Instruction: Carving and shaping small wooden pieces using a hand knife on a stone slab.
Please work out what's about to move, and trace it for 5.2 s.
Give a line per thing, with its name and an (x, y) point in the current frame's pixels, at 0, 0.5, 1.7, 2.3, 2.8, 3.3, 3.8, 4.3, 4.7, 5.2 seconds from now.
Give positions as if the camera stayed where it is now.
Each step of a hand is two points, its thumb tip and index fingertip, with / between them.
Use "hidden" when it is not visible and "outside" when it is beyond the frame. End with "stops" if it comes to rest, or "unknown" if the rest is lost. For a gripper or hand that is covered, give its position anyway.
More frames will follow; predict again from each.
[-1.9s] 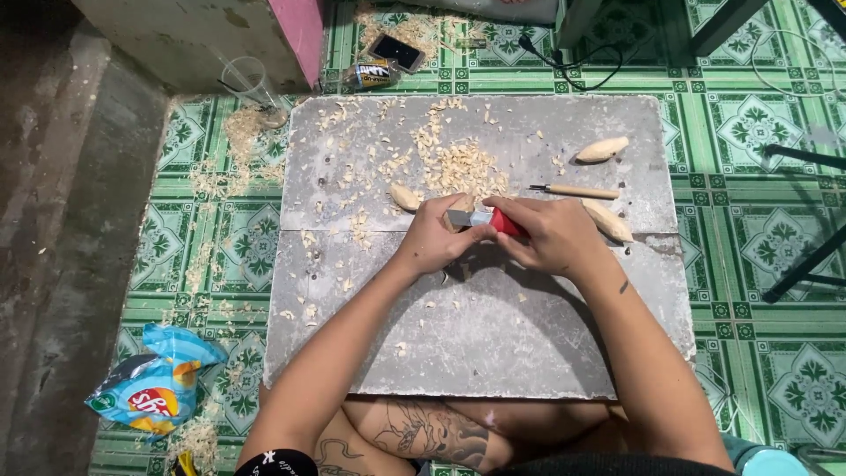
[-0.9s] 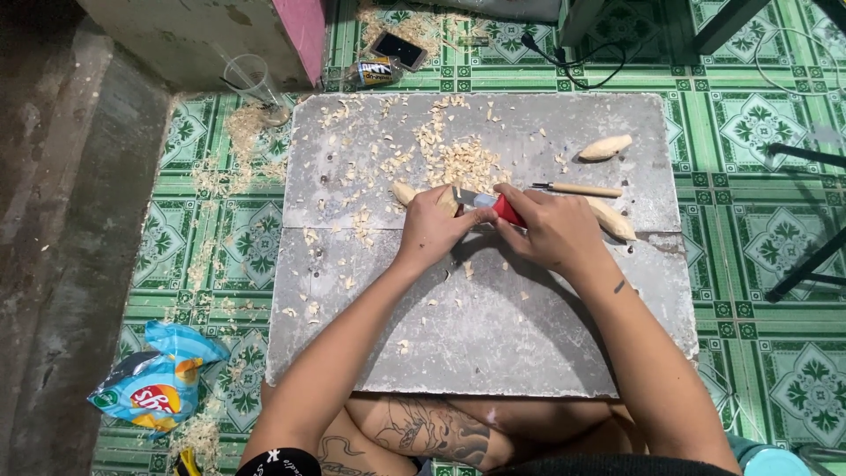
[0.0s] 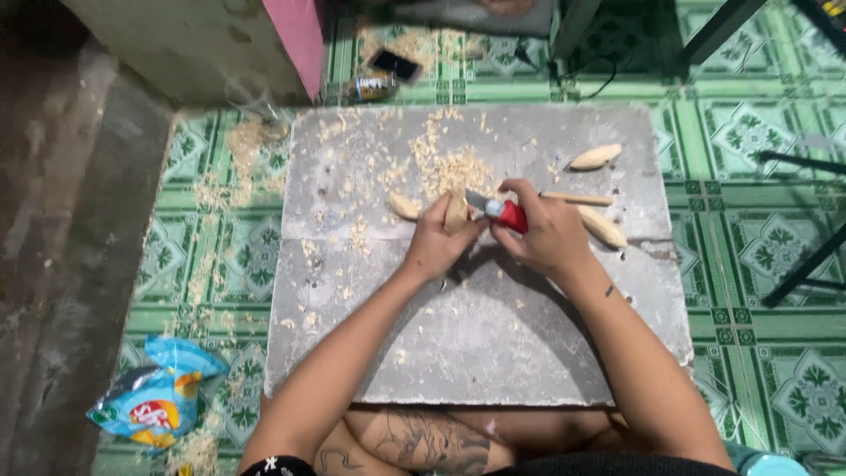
tapered wooden carving piece: (456, 213) (476, 224) (470, 219) (470, 221) (465, 215) (464, 219) (463, 227) (460, 218) (455, 215) (451, 212)
left hand: (494, 224)/(472, 219) (494, 232)/(494, 222) (484, 219)/(482, 231) (479, 212)/(479, 236) (474, 210)/(476, 225) (481, 220)/(480, 213) (489, 231)/(482, 227) (494, 222)/(465, 236) (492, 221)/(461, 235) (494, 215)/(461, 230)
right hand: (497, 228)/(504, 189) (498, 228)/(502, 204) (503, 226)/(504, 202) (496, 229)/(498, 204) (493, 223)/(496, 197) (499, 218)/(514, 214) (497, 232)/(507, 218) (498, 232)/(506, 215) (497, 226)/(510, 209) (495, 223)/(510, 207)

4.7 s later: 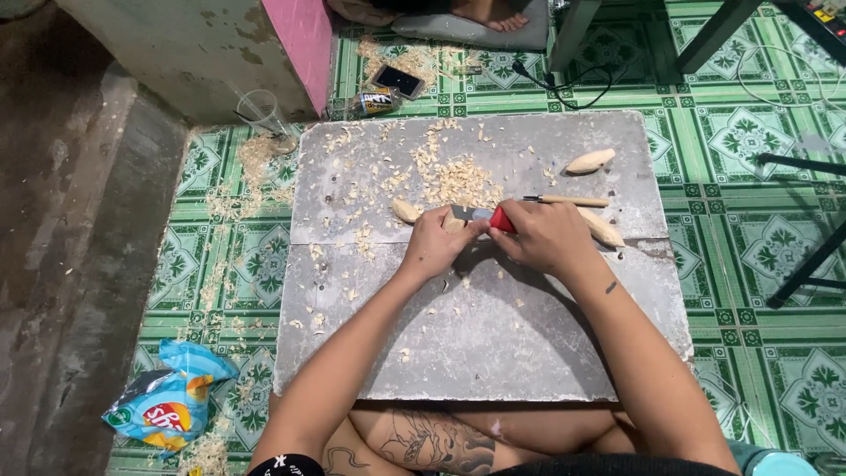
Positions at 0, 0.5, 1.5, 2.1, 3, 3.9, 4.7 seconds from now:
red utility knife: (497, 217) (496, 215) (515, 207) (497, 227) (496, 225) (497, 219) (497, 215)
right hand: (495, 232)/(508, 214) (494, 229)/(508, 212) (503, 213)/(515, 221) (492, 239)/(500, 227) (497, 240)/(509, 228) (495, 233)/(517, 223) (495, 230)/(519, 220)

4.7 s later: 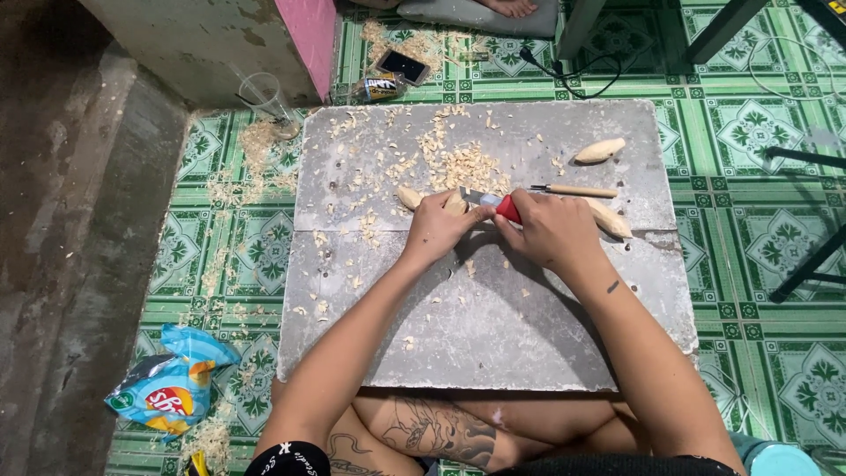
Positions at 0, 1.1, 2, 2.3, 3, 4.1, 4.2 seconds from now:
red utility knife: (504, 206) (541, 191) (532, 189) (533, 189) (540, 175) (500, 216) (499, 215)
tapered wooden carving piece: (455, 205) (462, 209) (480, 212) (480, 217) (465, 204) (461, 211) (459, 210)
left hand: (495, 209)/(458, 225) (496, 217)/(477, 218) (503, 225)/(487, 211) (502, 230)/(491, 220) (491, 203)/(475, 197) (496, 224)/(472, 226) (495, 228)/(463, 228)
right hand: (502, 221)/(526, 211) (518, 205)/(521, 204) (503, 199)/(503, 201) (501, 201)/(500, 203) (522, 191)/(544, 189) (500, 232)/(512, 219) (499, 232)/(515, 220)

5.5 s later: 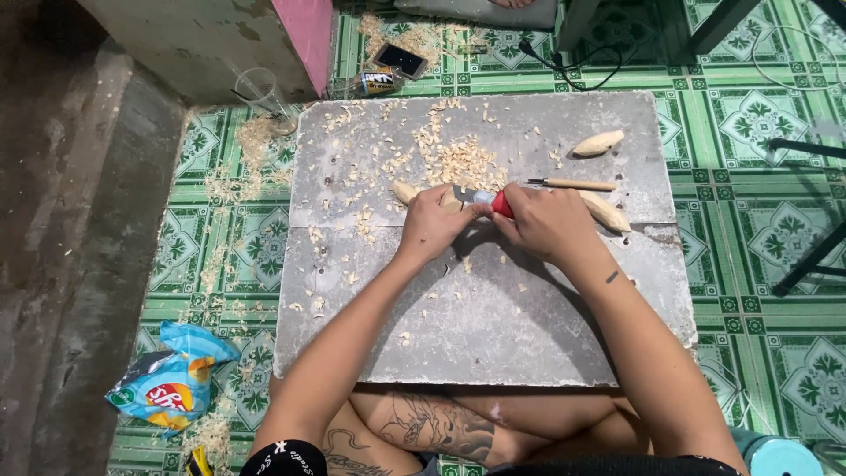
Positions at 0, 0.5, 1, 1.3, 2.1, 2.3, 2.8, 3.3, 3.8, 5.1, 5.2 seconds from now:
red utility knife: (497, 202) (497, 200) (500, 206) (500, 212) (519, 189) (533, 183) (540, 169) (503, 206) (499, 210) (498, 198) (496, 196)
tapered wooden carving piece: (451, 201) (450, 198) (456, 204) (458, 208) (474, 206) (475, 208) (464, 202) (461, 203) (464, 201) (451, 198) (450, 196)
left hand: (494, 204)/(455, 218) (494, 202)/(456, 216) (490, 208)/(461, 222) (496, 218)/(474, 219) (492, 215)/(481, 202) (494, 214)/(482, 201) (487, 206)/(479, 203) (491, 216)/(477, 210) (492, 223)/(474, 218) (494, 207)/(460, 216) (493, 202)/(460, 213)
right hand: (495, 217)/(519, 205) (496, 215)/(517, 204) (492, 214)/(508, 229) (503, 214)/(515, 242) (495, 199)/(498, 201) (497, 187)/(501, 195) (515, 174)/(543, 193) (499, 218)/(503, 202) (498, 221)/(504, 214) (500, 217)/(508, 198) (498, 215)/(509, 194)

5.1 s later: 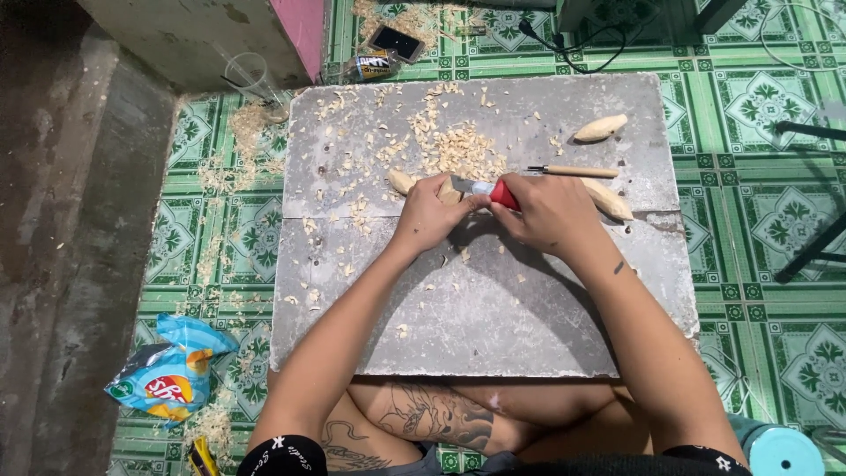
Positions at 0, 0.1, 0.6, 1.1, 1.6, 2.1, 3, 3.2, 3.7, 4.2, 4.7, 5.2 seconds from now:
red utility knife: (497, 192) (496, 189) (499, 189) (492, 196) (524, 178) (515, 183) (559, 151) (558, 149) (574, 163) (625, 319) (635, 320) (639, 323)
tapered wooden carving piece: (449, 192) (448, 190) (451, 191) (454, 197) (465, 198) (469, 199) (470, 200) (471, 198) (477, 219) (379, 316) (344, 352) (329, 393)
left hand: (493, 201)/(459, 210) (492, 196)/(458, 208) (493, 194)/(462, 208) (486, 200)/(468, 212) (493, 215)/(478, 210) (483, 206)/(474, 198) (492, 213)/(483, 204) (491, 211)/(482, 200) (495, 228)/(489, 212) (399, 335)/(387, 296) (356, 365)/(348, 342) (343, 396)/(334, 384)
right hand: (499, 211)/(508, 191) (497, 208)/(509, 187) (497, 205)/(507, 181) (493, 205)/(507, 230) (497, 194)/(500, 180) (490, 192)/(493, 188) (521, 158)/(535, 155) (540, 157)/(559, 164) (565, 186)/(587, 143) (621, 345)/(633, 306) (622, 337)/(639, 307) (633, 337)/(642, 319)

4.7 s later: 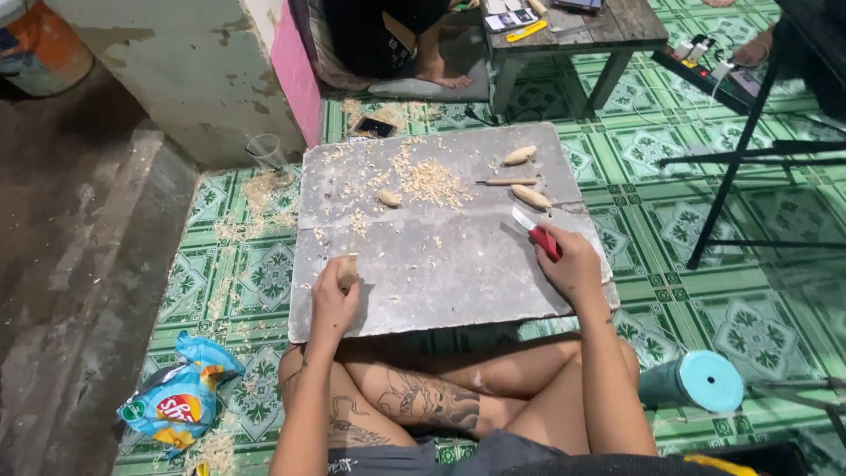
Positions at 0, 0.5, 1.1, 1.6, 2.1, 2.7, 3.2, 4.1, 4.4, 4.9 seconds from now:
red utility knife: (541, 237) (543, 238) (564, 251) (563, 253) (564, 259) (559, 257) (566, 256) (586, 260) (577, 259) (558, 247)
tapered wooden carving piece: (346, 272) (337, 294) (319, 293) (314, 296) (316, 294) (310, 295) (304, 296) (294, 288) (293, 281) (287, 275)
gray slab-top low table: (443, 219) (439, 212) (442, 208) (442, 216) (439, 216) (438, 217) (439, 216) (443, 221) (441, 226) (431, 234)
left hand: (355, 282)/(349, 265) (347, 299)/(341, 286) (327, 306)/(316, 287) (323, 312)/(310, 299) (324, 308)/(309, 298) (321, 301)/(307, 300) (314, 299)/(299, 303) (310, 293)/(291, 295) (308, 284)/(291, 292) (302, 274)/(283, 286)
right hand: (536, 251)/(541, 227) (543, 250)/(544, 234) (560, 259)/(568, 247) (563, 264)/(571, 251) (562, 271)/(572, 260) (560, 268)/(568, 258) (563, 264)/(578, 259) (581, 272)/(599, 256) (570, 273)/(593, 258) (551, 260)/(575, 244)

